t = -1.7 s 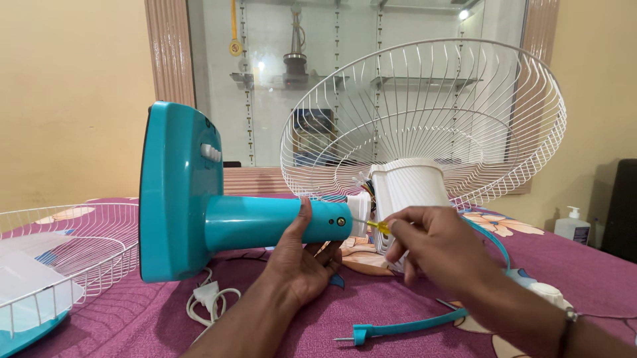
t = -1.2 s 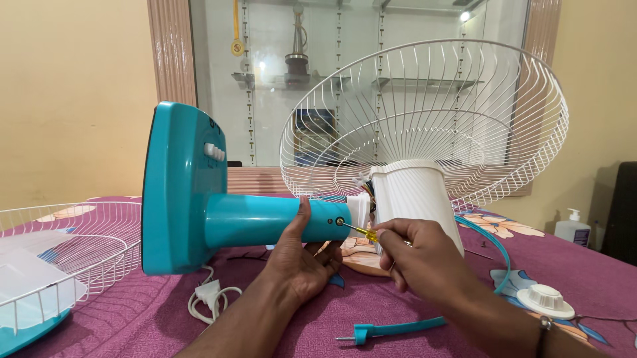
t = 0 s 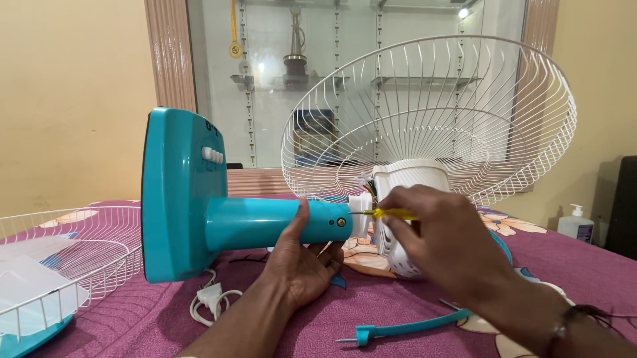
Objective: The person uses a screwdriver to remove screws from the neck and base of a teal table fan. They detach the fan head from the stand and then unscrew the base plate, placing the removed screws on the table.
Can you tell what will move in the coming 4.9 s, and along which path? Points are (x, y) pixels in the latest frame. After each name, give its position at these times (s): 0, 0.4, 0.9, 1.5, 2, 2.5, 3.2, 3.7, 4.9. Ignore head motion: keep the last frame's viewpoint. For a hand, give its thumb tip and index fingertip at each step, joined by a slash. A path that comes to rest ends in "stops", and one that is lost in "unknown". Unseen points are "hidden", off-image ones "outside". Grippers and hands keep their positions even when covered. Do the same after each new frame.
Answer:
yellow-handled screwdriver: (390, 213) (379, 232) (380, 234) (383, 231) (386, 229) (377, 242) (382, 233) (385, 227) (384, 247)
right hand: (388, 224)/(386, 211) (385, 223)/(382, 244) (386, 217)/(379, 239) (382, 247)/(358, 232) (391, 219)/(394, 249) (383, 235)/(388, 260) (378, 250)/(356, 232) (390, 233)/(386, 225) (392, 240)/(381, 251)

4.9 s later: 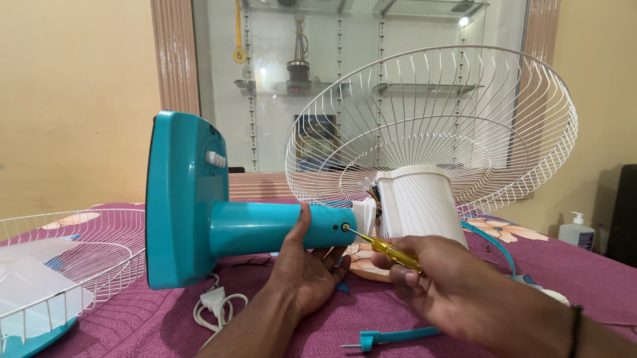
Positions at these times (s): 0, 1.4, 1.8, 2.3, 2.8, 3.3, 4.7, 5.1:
yellow-handled screwdriver: (386, 250) (391, 229) (393, 231) (382, 239) (382, 240) (385, 238) (391, 228) (382, 240)
right hand: (394, 243)/(383, 254) (394, 237)/(395, 218) (399, 224)/(405, 256) (389, 230)/(395, 260) (391, 228)/(395, 261) (401, 227)/(406, 259) (399, 232)/(395, 232) (393, 230)/(388, 253)

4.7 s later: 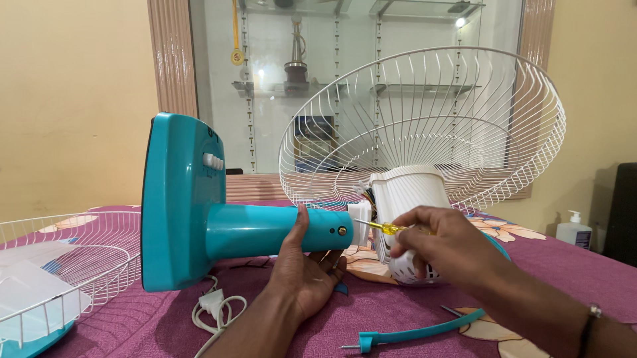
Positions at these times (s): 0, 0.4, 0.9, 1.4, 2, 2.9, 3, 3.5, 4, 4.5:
yellow-handled screwdriver: (389, 229) (381, 241) (379, 242) (377, 240) (358, 238) (378, 241) (378, 241) (374, 242) (381, 240) (381, 241)
right hand: (398, 233)/(393, 233) (392, 230)/(387, 253) (391, 232)/(384, 253) (387, 233)/(386, 260) (386, 262)/(362, 242) (387, 228)/(384, 257) (387, 228)/(385, 258) (378, 234)/(375, 252) (380, 250)/(362, 231) (383, 237)/(381, 240)

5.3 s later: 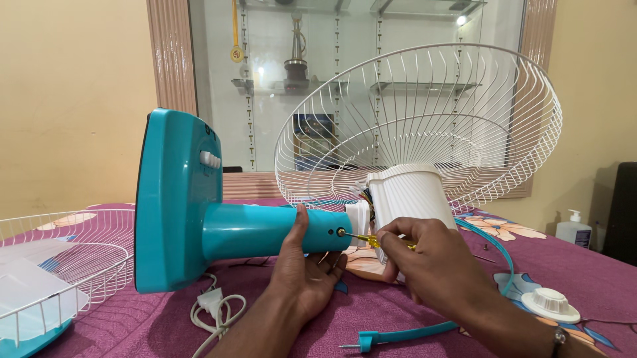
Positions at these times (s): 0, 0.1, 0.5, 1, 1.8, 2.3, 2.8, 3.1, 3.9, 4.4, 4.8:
yellow-handled screwdriver: (376, 241) (377, 240) (370, 242) (368, 228) (379, 241) (375, 243) (356, 236) (377, 240) (376, 250) stops
right hand: (374, 232)/(377, 252) (375, 231)/(377, 250) (369, 254)/(367, 237) (392, 249)/(368, 235) (385, 230)/(380, 253) (381, 235)/(380, 256) (379, 252)/(357, 233) (382, 254)/(366, 232) (381, 235)/(384, 271) (382, 240)/(384, 267) (378, 242)/(377, 263)

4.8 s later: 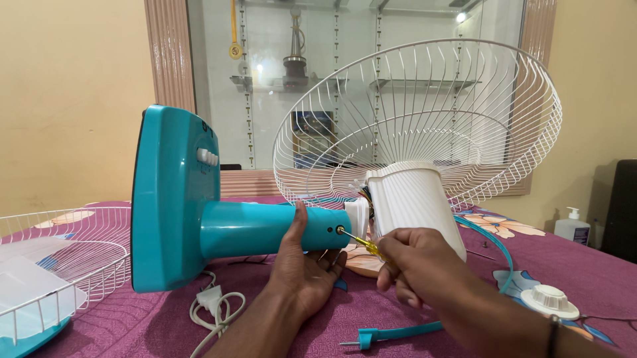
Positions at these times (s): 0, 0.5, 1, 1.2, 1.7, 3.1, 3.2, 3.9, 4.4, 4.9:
yellow-handled screwdriver: (372, 248) (354, 235) (386, 232) (389, 233) (379, 247) (372, 244) (371, 245) (372, 252) (376, 243) (382, 232)
right hand: (378, 240)/(376, 261) (366, 245)/(365, 238) (383, 244)/(376, 229) (391, 236)/(396, 215) (385, 241)/(382, 252) (375, 245)/(370, 249) (376, 248)/(369, 252) (378, 245)/(378, 259) (378, 257)/(359, 235) (376, 239)/(375, 221)

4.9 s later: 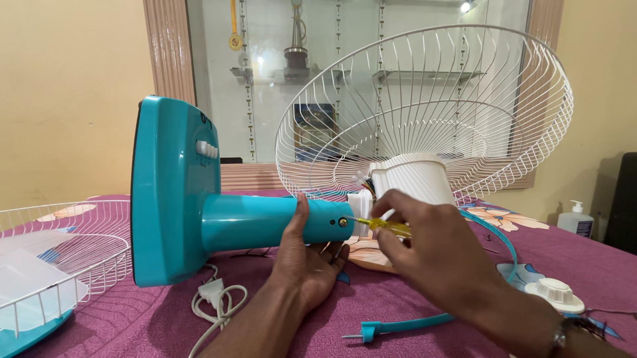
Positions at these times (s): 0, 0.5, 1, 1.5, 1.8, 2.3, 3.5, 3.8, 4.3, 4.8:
yellow-handled screwdriver: (385, 226) (379, 242) (381, 250) (378, 249) (373, 236) (354, 227) (394, 229) (394, 222) (388, 233) (370, 239)
right hand: (379, 232)/(378, 214) (378, 228)/(372, 248) (380, 231)/(381, 265) (379, 234)/(378, 266) (371, 233)/(374, 230) (375, 241)/(366, 230) (383, 235)/(380, 218) (390, 236)/(383, 206) (376, 239)/(375, 216) (379, 236)/(373, 253)

